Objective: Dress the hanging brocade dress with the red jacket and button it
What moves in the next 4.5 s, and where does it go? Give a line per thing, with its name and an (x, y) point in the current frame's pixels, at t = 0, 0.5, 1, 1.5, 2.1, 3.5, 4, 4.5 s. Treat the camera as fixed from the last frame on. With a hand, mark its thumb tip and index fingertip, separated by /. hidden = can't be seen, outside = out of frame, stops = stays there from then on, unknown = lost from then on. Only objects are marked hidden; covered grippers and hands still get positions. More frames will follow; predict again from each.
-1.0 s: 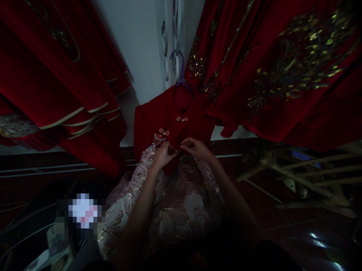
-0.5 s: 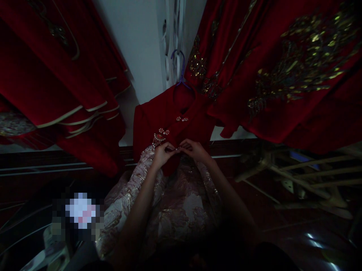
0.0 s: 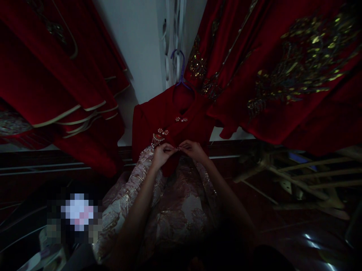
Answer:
short red jacket with jeweled clasps: (173, 124) (174, 124) (174, 125) (173, 125) (176, 133) (172, 109) (170, 106) (171, 110)
pink and gold brocade dress: (171, 197) (171, 197) (171, 197) (171, 197) (171, 197) (171, 197) (173, 188) (172, 189)
left hand: (177, 150)/(174, 149) (164, 138)/(166, 137) (162, 137)/(163, 136) (166, 135)/(167, 135) (184, 122)/(183, 122) unknown
right hand: (180, 148)/(179, 147) (186, 156)/(184, 154) (185, 158)/(182, 156) (185, 158)/(183, 156) (194, 160)/(191, 160) (189, 109)/(198, 103) unknown

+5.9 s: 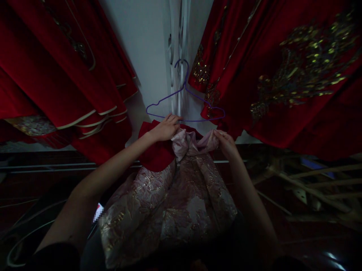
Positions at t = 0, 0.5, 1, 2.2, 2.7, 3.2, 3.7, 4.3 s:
short red jacket with jeweled clasps: (156, 154) (151, 144) (151, 144) (151, 144) (151, 144) (151, 144) (151, 144) (153, 151)
left hand: (178, 130)/(178, 130) (187, 140)/(186, 139) (185, 140)/(183, 138) (192, 137)/(190, 136) (167, 120)/(169, 122) unknown
right hand: (215, 132)/(212, 133) (237, 129)/(233, 129) (233, 124)/(231, 124) (223, 109)/(222, 110) (213, 103)/(210, 106) (214, 102)/(213, 105) stops

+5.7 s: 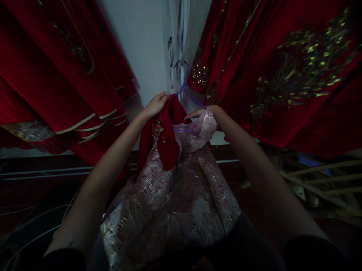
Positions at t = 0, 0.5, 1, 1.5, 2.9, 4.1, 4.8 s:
short red jacket with jeweled clasps: (165, 132) (168, 128) (172, 130) (175, 129) (181, 125) (183, 129) (182, 131)
left hand: (169, 95)/(169, 101) (170, 105)/(167, 111) (173, 107)/(171, 113) (170, 107)/(169, 111) (177, 132)/(175, 127) (183, 128)/(182, 125) (183, 128)/(184, 124)

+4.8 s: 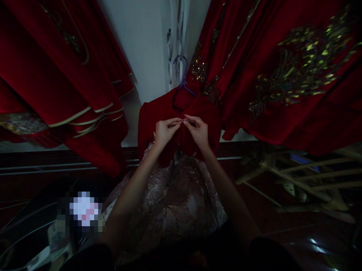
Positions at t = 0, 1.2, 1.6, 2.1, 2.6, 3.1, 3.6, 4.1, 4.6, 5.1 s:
left hand: (181, 124)/(182, 120) (177, 128)/(179, 124) (181, 146)/(178, 136) (162, 135)/(162, 131) (161, 136)/(159, 131) (160, 134)/(161, 131) (161, 135)/(162, 132) (159, 134)/(158, 129) (164, 144)/(158, 145) (161, 145)/(160, 143)
right hand: (185, 122)/(185, 116) (194, 145)/(196, 130) (190, 143)/(190, 138) (178, 147)/(182, 141) (169, 134)/(170, 130) (168, 134)/(167, 128) (167, 132)/(165, 127) (171, 136)/(168, 131) (187, 146)/(184, 142) (180, 152)/(182, 147)

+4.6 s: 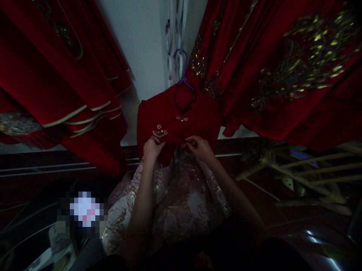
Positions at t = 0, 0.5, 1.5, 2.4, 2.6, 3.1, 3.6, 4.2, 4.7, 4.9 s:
left hand: (164, 143)/(159, 143) (162, 143)/(161, 142) (175, 149)/(174, 143) (174, 149)/(175, 149) (174, 149)/(175, 148) (170, 150)/(168, 147) (176, 151)/(173, 149) (177, 148)/(173, 149) stops
right hand: (188, 144)/(185, 141) (181, 151)/(183, 145) (184, 145)/(186, 141) (180, 146)/(179, 145) (180, 146)/(178, 145) (183, 150)/(185, 138) (181, 150)/(180, 147) stops

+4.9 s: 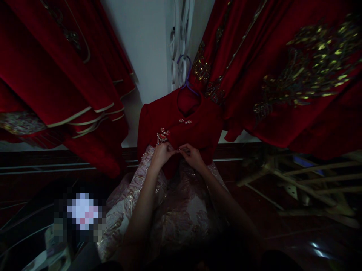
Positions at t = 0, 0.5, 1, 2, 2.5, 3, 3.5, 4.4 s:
short red jacket with jeweled clasps: (180, 126) (181, 127) (181, 127) (181, 126) (181, 127) (181, 128) (181, 128) (185, 133)
left hand: (179, 150)/(173, 151) (171, 136)/(170, 137) (175, 141)/(173, 146) (183, 151)/(174, 150) (170, 138)/(170, 136) (165, 135)/(168, 133) (172, 133)/(176, 135) (189, 123)/(188, 121)
right hand: (180, 151)/(180, 150) (184, 155)/(182, 153) (184, 155)/(182, 153) (182, 149)/(182, 147) (184, 154)/(183, 152) (184, 157)/(183, 156) (186, 160)/(184, 159) (191, 160)/(188, 159)

